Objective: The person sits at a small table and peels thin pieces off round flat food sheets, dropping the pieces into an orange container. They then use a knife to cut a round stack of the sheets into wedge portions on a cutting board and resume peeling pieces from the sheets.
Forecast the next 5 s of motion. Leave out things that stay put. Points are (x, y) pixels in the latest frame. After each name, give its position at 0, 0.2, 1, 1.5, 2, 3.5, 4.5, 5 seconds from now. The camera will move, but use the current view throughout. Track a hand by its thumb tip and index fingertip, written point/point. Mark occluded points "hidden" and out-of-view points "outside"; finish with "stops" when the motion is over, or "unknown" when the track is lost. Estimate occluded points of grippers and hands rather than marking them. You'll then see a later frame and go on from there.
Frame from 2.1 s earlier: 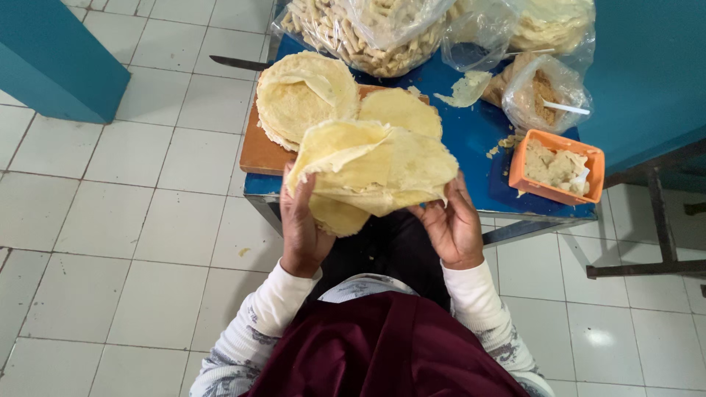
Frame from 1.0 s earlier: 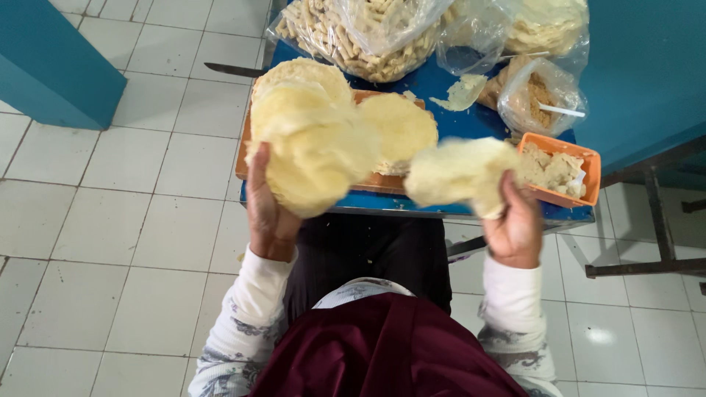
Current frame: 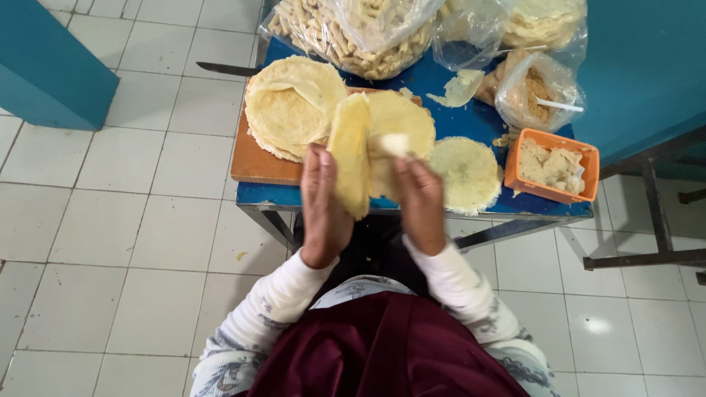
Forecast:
bunch of thin round yellow sheets: (351, 154) (309, 140) (280, 75) (304, 102) (298, 102) stops
thin round pale sheet: (464, 174) (464, 174) (464, 174) (451, 177) (451, 181) (404, 216) (399, 234) (394, 225)
thin round pale sheet: (388, 160) (434, 155) (393, 128) stops
left hand: (340, 166)/(330, 135) (258, 133)/(279, 106) (233, 79)/(238, 56) (279, 101)/(264, 70) (432, 194)/(426, 152) (378, 199)/(384, 198) (380, 208)/(371, 201) (390, 198)/(383, 195)
right hand: (399, 165)/(391, 162) (479, 133)/(462, 129) (387, 164)/(380, 140) (461, 165)/(456, 133) (465, 177)/(469, 167) (431, 207)/(433, 211) (419, 207)/(419, 213) (416, 213)/(402, 193)

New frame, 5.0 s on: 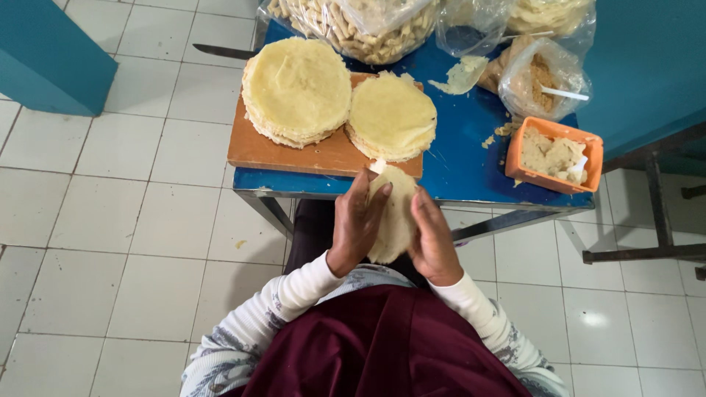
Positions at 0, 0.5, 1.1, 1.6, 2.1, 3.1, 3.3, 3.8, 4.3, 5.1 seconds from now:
bunch of thin round yellow sheets: (298, 86) (298, 86) (298, 86) (298, 86) (298, 86) (298, 86) (298, 86) (298, 86) (298, 86) (305, 59)
thin round pale sheet: (392, 213) (385, 203) (261, 182) (253, 164) (268, 168) (395, 126) (398, 118) (398, 117) (379, 112) (396, 108)
thin round pale sheet: hidden hidden (461, 61) (393, 115) (393, 115) hidden hidden hidden hidden hidden
left hand: (389, 186)/(382, 184) (366, 176)/(373, 175) (244, 154)/(247, 155) (236, 145)/(241, 145) (253, 147)/(255, 150) (397, 92)/(396, 88) (386, 94)/(383, 76) (387, 116)/(390, 96) (405, 170)/(397, 129) (292, 139)/(291, 123)
right hand: (415, 202)/(402, 182) (418, 201)/(403, 187) (459, 92)/(456, 75) (397, 148)/(386, 129) (403, 151)/(399, 138) (433, 115)/(415, 96) (416, 103)/(421, 98) (411, 96)/(417, 83) (387, 103)/(382, 87) (337, 65)/(339, 75)

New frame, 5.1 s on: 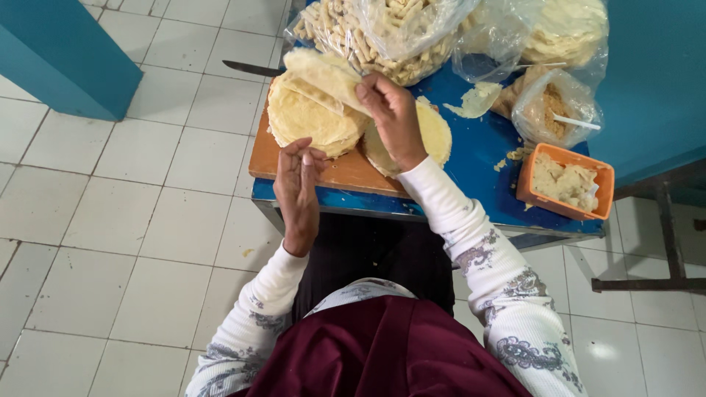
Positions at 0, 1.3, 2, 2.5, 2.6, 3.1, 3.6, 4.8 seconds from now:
bunch of thin round yellow sheets: (328, 79) (371, 180) (380, 191) (376, 179) (370, 171) (367, 178) (348, 203) (348, 203)
thin round pale sheet: hidden hidden hidden (413, 169) (417, 175) (413, 190) (457, 177) (406, 133)
left hand: (309, 154)/(309, 138) (368, 185)/(367, 169) (382, 190)/(379, 187) (364, 188)/(362, 179) (350, 187)/(350, 164) (332, 191)/(339, 158) (290, 205)/(298, 183) (332, 207)/(336, 196)
right hand: (356, 85)/(358, 95) (384, 184)/(386, 180) (393, 193)/(393, 192) (433, 169)/(430, 171) (445, 172)/(435, 164) (438, 194)/(425, 191) (511, 165)/(500, 160) (385, 190)/(382, 172)

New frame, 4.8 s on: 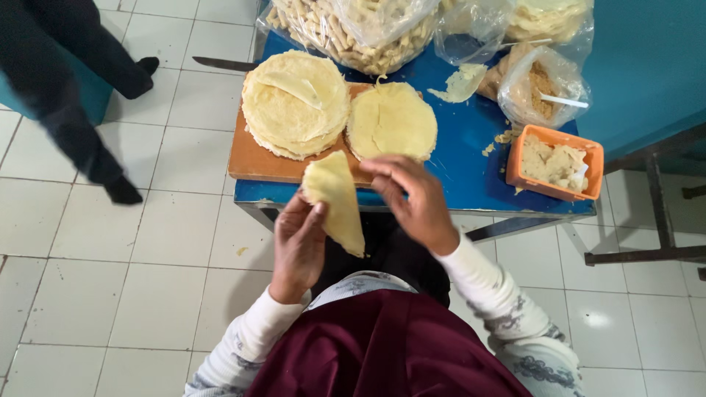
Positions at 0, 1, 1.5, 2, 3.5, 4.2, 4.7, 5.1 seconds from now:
bunch of thin round yellow sheets: (334, 201) (353, 201) (362, 206) (334, 198) (287, 208) (301, 212) (341, 200) (368, 195)
thin round pale sheet: hidden (382, 198) (394, 203) (412, 204) (392, 121) stops
left hand: (320, 204)/(324, 191) (331, 207)/(336, 198) (340, 207)/(344, 193) (283, 199)/(285, 187) (254, 203)/(261, 188) (268, 204)/(276, 191) (313, 196)/(319, 180) (358, 206)/(359, 207)
right hand: (373, 183)/(369, 164) (404, 196)/(397, 192) (413, 199)/(401, 191) (465, 209)/(453, 203) (383, 146)/(375, 133) (374, 120)/(369, 105) (362, 192)/(365, 173) (367, 216)/(379, 196)

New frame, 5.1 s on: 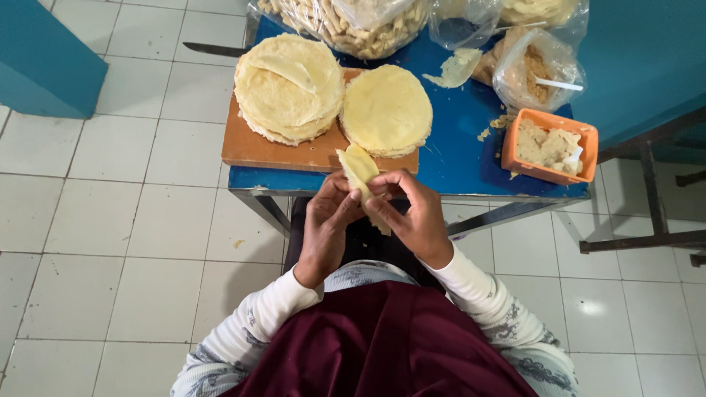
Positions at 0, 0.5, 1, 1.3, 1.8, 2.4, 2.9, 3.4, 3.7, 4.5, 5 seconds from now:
bunch of thin round yellow sheets: (364, 182) (371, 193) (373, 199) (374, 201) (381, 206) (372, 219) (370, 226) (348, 216) (319, 206) (320, 204) (354, 202)
thin round pale sheet: hidden hidden hidden hidden hidden hidden hidden (387, 227) (389, 224) (387, 107) (387, 109)
left hand: (354, 193)/(355, 194) (363, 199)/(359, 193) (366, 202)/(364, 196) (357, 196)/(357, 194) (370, 214)/(370, 203) (361, 192)/(357, 196) (347, 204)/(357, 198) (303, 185)/(316, 190) (270, 174)/(283, 166) (285, 191)/(294, 190) (340, 194)/(345, 193)
right hand: (363, 203)/(375, 182) (389, 201)/(380, 196) (398, 196)/(392, 197) (402, 189)/(390, 183) (388, 195)/(385, 183) (398, 199)/(397, 199) (393, 207)/(385, 199) (413, 205)/(390, 197) (426, 215)/(400, 207) (391, 132)/(376, 113) (367, 184)/(366, 158)

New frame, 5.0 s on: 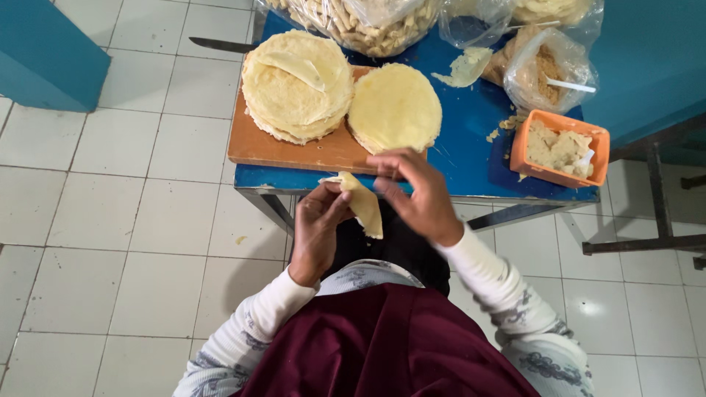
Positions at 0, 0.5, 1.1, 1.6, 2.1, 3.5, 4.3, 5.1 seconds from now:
bunch of thin round yellow sheets: (360, 202) (365, 193) (377, 199) (374, 195) (376, 198) (378, 209) (375, 217) (378, 218)
left hand: (346, 193)/(350, 192) (376, 200)/(372, 189) (387, 204)/(377, 195) (385, 204)/(382, 197) (384, 206)/(383, 201) (362, 204)/(349, 197) (369, 198)/(358, 190) (382, 203)/(370, 193)
right hand: (374, 184)/(373, 158) (379, 208)/(386, 190) (402, 201)/(399, 197) (403, 198)/(395, 202) (400, 196)/(395, 204) (402, 199)/(400, 190) (379, 208)/(379, 196) (398, 198)/(389, 192)

